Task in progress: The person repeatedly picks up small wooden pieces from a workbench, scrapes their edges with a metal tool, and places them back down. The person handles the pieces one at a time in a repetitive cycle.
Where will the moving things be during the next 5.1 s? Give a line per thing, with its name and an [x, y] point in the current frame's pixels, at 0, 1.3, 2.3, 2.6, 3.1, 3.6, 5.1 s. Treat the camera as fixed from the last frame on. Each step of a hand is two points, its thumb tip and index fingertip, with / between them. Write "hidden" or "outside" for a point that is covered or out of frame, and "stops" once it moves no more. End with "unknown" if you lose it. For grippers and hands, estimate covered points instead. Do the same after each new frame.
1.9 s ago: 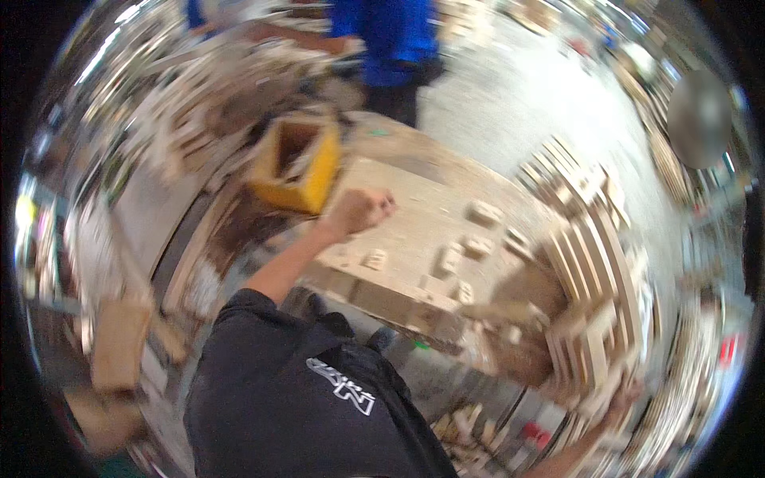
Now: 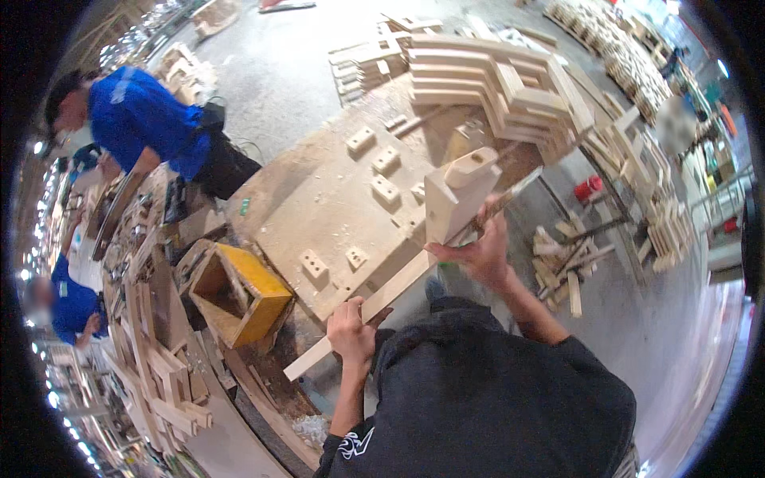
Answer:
metal scraper tool: [512, 194] [517, 190] [496, 175] [518, 157] [546, 141] [529, 155] [295, 422]
L-shaped wooden piece: [424, 257] [423, 217] [420, 210] [449, 208] [433, 213] [447, 204] [291, 444]
left hand: [385, 310]/[359, 302] [405, 262]/[385, 236] [406, 263]/[388, 250] [415, 256]/[390, 231] [360, 310]/[318, 317] [364, 302]/[327, 299] [334, 435]/[327, 436]
right hand: [425, 248]/[455, 199] [469, 193]/[508, 184] [454, 191]/[488, 168] [459, 192]/[484, 166] [468, 160]/[489, 140] [461, 178]/[489, 148] [300, 408]/[294, 408]

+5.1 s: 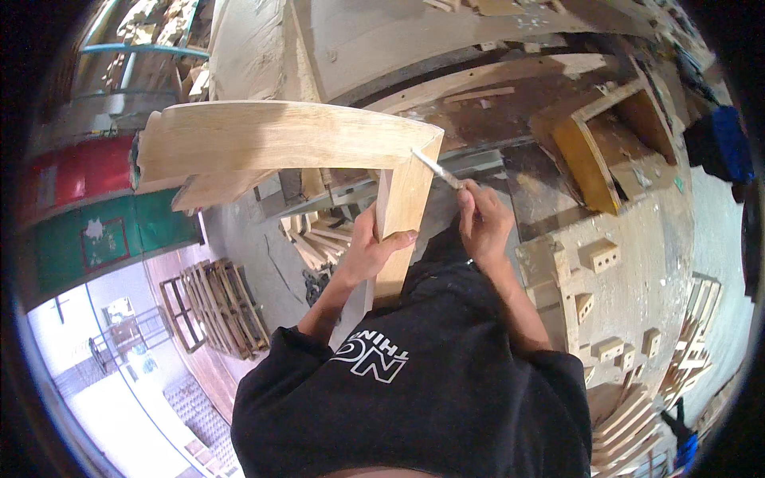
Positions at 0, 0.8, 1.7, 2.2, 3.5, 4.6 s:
metal scraper tool: [440, 172] [446, 154] [403, 248] [400, 248] [431, 143] outside
L-shaped wooden piece: [400, 149] [379, 170] [343, 175] [349, 180] [310, 218] [599, 447]
left hand: [413, 236]/[409, 211] [393, 247]/[384, 226] [317, 231]/[391, 240] [347, 234]/[397, 242] [300, 249]/[347, 265] [594, 439]/[633, 428]
right hand: [461, 192]/[463, 182] [449, 155]/[460, 165] [430, 299]/[404, 324] [420, 318]/[404, 347] [437, 164]/[435, 159] outside

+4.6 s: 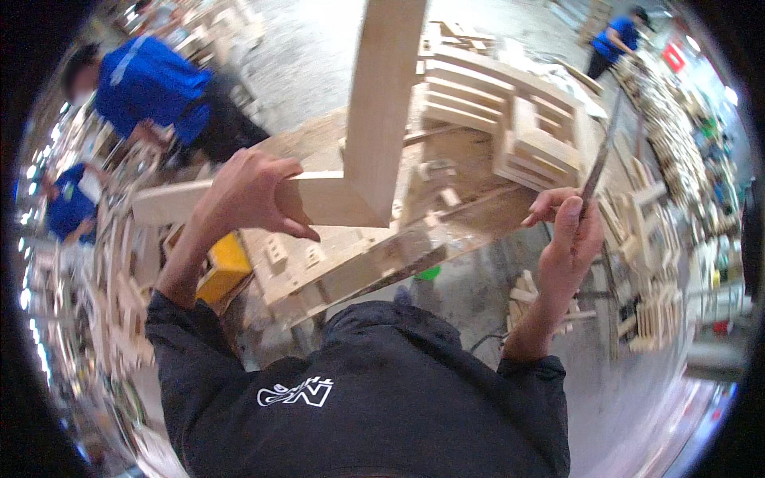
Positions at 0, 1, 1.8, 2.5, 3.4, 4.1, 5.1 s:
metal scraper tool: [600, 161] [580, 105] [646, 67] [164, 256] [93, 302] [301, 296] [451, 244]
L-shaped wooden piece: [365, 191] [551, 124] [540, 118] stops
L-shaped wooden piece: hidden hidden hidden hidden [109, 318] [314, 262] [377, 255]
left hand: [310, 238]/[292, 186] [443, 109]/[439, 81] [341, 246]/[337, 238] [276, 321]/[259, 311] [185, 387]/[181, 389] [286, 296]/[275, 276] [354, 286]/[353, 263]
right hand: [567, 194]/[554, 210] [554, 148]/[585, 134] [634, 86]/[621, 90] [185, 258]/[162, 231] [116, 316]/[107, 294] [330, 244]/[317, 234] [438, 260]/[438, 264]

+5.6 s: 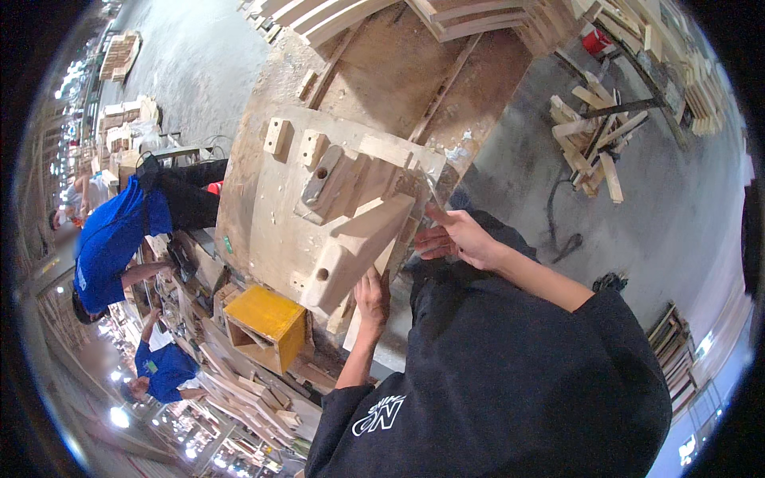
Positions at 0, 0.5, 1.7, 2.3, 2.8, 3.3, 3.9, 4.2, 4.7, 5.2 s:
metal scraper tool: [434, 195] [431, 172] [407, 120] [451, 126] [464, 122] [387, 310] [355, 383] [373, 412] [371, 414] [382, 406]
L-shaped wooden piece: [365, 245] [365, 231] [378, 228] [393, 205] [379, 233] [385, 269] [341, 392] [358, 420] [368, 426] [394, 432]
left hand: [385, 274]/[367, 256] [382, 263]/[359, 247] [390, 243]/[371, 229] [404, 236]/[362, 212] [364, 302]/[321, 309] [418, 278]/[387, 247] [400, 395]/[394, 383] [403, 415]/[396, 408] [399, 423]/[396, 413] [418, 427]/[419, 421]
right hand: [431, 205]/[420, 226] [429, 189]/[413, 201] [385, 262]/[394, 161] [374, 189]/[404, 143] [373, 171]/[402, 119] [324, 308]/[340, 251] [365, 374]/[355, 375] [380, 400]/[366, 407] [374, 406]/[366, 408] [382, 406]/[383, 403]

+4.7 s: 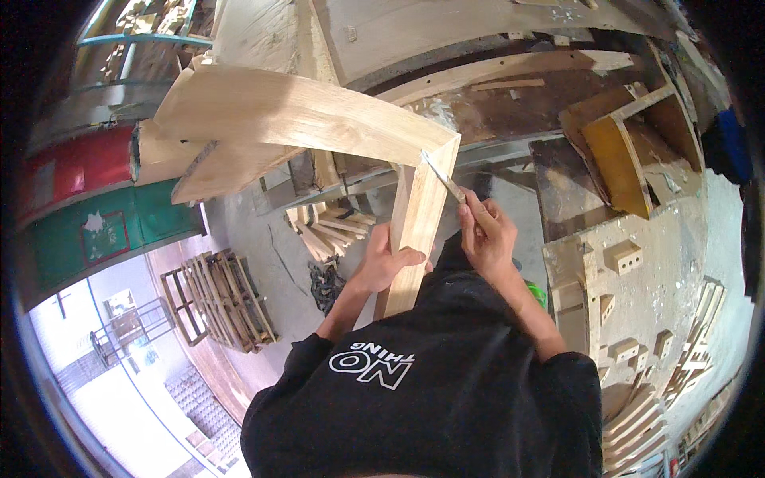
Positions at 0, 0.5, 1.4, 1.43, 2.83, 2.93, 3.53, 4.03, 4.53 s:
metal scraper tool: [445, 179] [427, 166] [503, 196] [507, 202] [388, 179] [457, 127] [490, 191] outside outside
L-shaped wooden piece: [412, 141] [362, 155] [433, 173] [417, 168] [407, 154] [378, 174] [390, 192] [606, 401] outside
left hand: [422, 255]/[429, 233] [387, 256]/[389, 243] [387, 239]/[406, 249] [370, 238]/[407, 253] [364, 230]/[414, 255] [340, 224]/[400, 261] [376, 247]/[376, 220] [570, 409]/[613, 393] outside
right hand: [463, 208]/[465, 189] [432, 174]/[430, 169] [513, 209]/[495, 226] [516, 222]/[495, 239] [441, 245]/[424, 263] [470, 186]/[457, 180] [493, 228]/[498, 218] outside outside

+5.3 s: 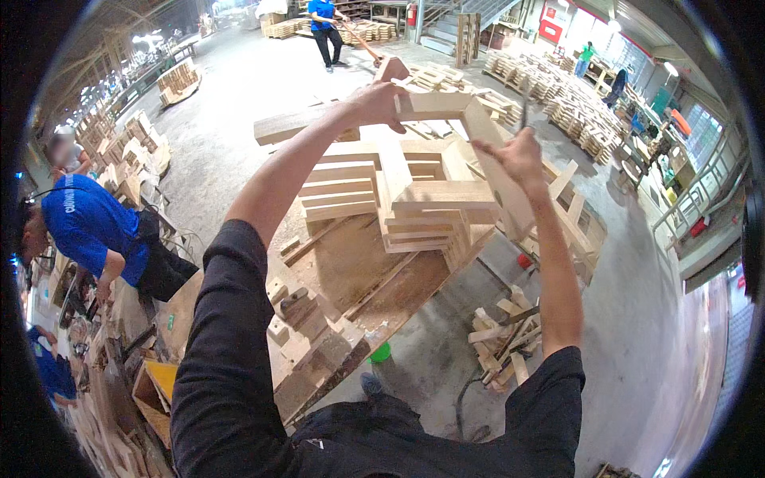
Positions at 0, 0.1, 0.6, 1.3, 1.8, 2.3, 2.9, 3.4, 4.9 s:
metal scraper tool: [524, 117] [492, 125] [481, 140] [150, 200] hidden hidden outside [301, 413] [419, 315]
L-shaped wooden piece: [469, 110] [455, 125] [446, 133] hidden hidden hidden hidden [346, 210] hidden
L-shaped wooden piece: hidden hidden hidden hidden hidden hidden [155, 476] [272, 397] [299, 346]
left hand: [402, 134]/[407, 99] [400, 141]/[404, 115] [408, 144]/[410, 126] [133, 264]/[136, 275] outside outside [191, 470]/[161, 451] [295, 405]/[277, 386] [299, 388]/[276, 362]
right hand: [477, 145]/[514, 143] [462, 163]/[496, 146] [464, 180]/[494, 164] [159, 248]/[165, 222] unknown

